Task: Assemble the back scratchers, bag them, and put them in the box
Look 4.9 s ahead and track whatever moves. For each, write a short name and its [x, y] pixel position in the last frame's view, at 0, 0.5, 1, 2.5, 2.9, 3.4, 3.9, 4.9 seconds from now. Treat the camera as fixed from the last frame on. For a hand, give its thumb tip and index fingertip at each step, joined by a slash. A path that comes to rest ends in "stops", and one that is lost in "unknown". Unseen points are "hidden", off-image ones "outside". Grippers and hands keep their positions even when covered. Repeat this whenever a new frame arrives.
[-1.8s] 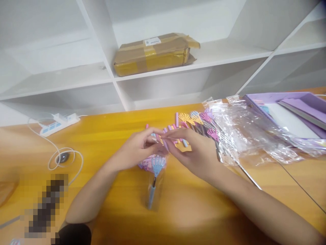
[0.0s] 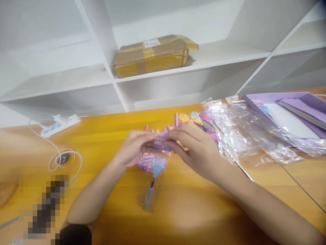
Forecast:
blue back scratcher in clear bag: [153, 180] [151, 179] [148, 177] [156, 161] [155, 164] [156, 164] [165, 166] [245, 133]
small pink and white label card: [161, 144] [157, 147] [156, 146] [162, 135] [162, 134] [158, 133] [158, 134] hidden
right hand: [166, 142]/[165, 138] [164, 149]/[160, 144] [168, 146]/[165, 147] [163, 139]/[180, 145] [159, 138]/[169, 148] [164, 138]/[170, 145] [164, 177]/[167, 179] unknown

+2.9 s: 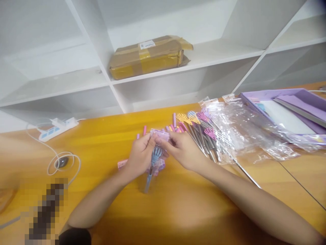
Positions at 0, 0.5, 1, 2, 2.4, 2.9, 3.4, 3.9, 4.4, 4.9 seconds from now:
blue back scratcher in clear bag: [152, 165] [154, 166] [163, 167] [241, 131] [272, 117] stops
telescopic back scratcher with blue claw: hidden [205, 134] [205, 134] [205, 134] [205, 134] [207, 127] [212, 137] [148, 142] [150, 141] [152, 142]
right hand: [157, 139]/[168, 149] [162, 138]/[169, 146] [163, 178]/[166, 180] unknown

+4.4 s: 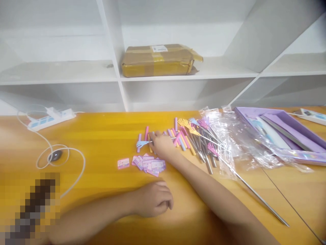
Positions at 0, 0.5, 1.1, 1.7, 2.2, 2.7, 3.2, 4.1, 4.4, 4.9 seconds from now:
telescopic back scratcher with blue claw: [154, 141] [155, 142] [185, 155] [162, 146] [162, 151] [177, 154] [187, 155] [183, 161] [184, 162] [185, 155]
yellow handle sleeve: [150, 145] [149, 140] [170, 169] [141, 146] [141, 148] [144, 148] stops
light blue handle sleeve: [160, 146] [160, 146] [160, 146] [160, 146] [162, 149] [167, 170] [171, 155] [162, 159] [162, 160] [165, 160]
left hand: [165, 203]/[169, 211] [165, 203]/[169, 210] [162, 187]/[169, 191] [141, 151]/[138, 157] [141, 153]/[137, 154] [158, 176]/[160, 182] [153, 168]/[161, 160] [152, 169]/[153, 169] [154, 169]/[153, 169] [151, 166]/[151, 168]
right hand: [150, 140]/[151, 136] [149, 145]/[151, 141] [169, 153]/[171, 162] [158, 146]/[162, 148] [161, 155]/[164, 156] [171, 161]/[170, 175] [191, 148]/[184, 156] [184, 156]/[178, 164] [183, 160]/[175, 165] [197, 143]/[193, 147]

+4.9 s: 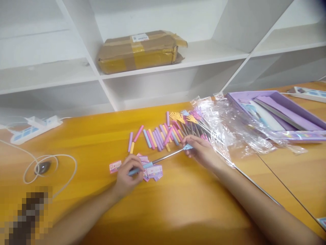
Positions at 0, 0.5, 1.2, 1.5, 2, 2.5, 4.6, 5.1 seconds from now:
telescopic back scratcher with blue claw: [173, 154] [176, 164] [167, 178] [168, 180] [167, 180] [161, 171] [186, 89] [185, 92]
light blue handle sleeve: [141, 169] [146, 178] [146, 185] [147, 187] [148, 187] [142, 188] [22, 116] [22, 122]
left hand: [142, 168]/[142, 171] [141, 177]/[144, 183] [141, 186]/[144, 193] [143, 192]/[149, 198] [143, 191]/[149, 199] [137, 163]/[145, 165] [47, 120]/[32, 111] [45, 124]/[31, 129]
right hand: [187, 138]/[184, 142] [189, 150]/[183, 153] [177, 164]/[169, 171] [175, 167]/[167, 174] [173, 168]/[164, 174] [173, 162]/[173, 162] unknown

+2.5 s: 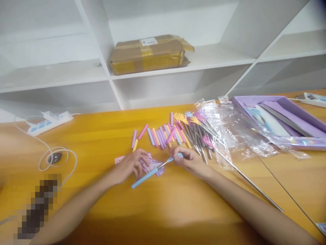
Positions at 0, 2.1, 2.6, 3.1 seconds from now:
telescopic back scratcher with blue claw: [163, 165] [190, 90] [189, 93] [171, 107]
light blue handle sleeve: [145, 178] [47, 109] [47, 114] [92, 119]
left hand: [141, 156]/[148, 159] [68, 113]/[55, 104] [65, 116]/[53, 120] [101, 121]/[96, 117]

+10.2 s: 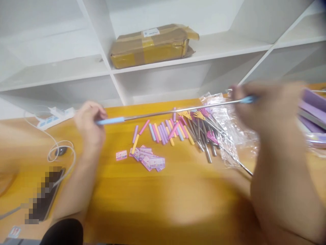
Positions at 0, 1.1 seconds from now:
telescopic back scratcher with blue claw: [181, 110] [158, 146]
left hand: [98, 114]/[102, 117] [152, 148]/[150, 150]
right hand: [210, 104]/[213, 112] [163, 145]/[164, 145]

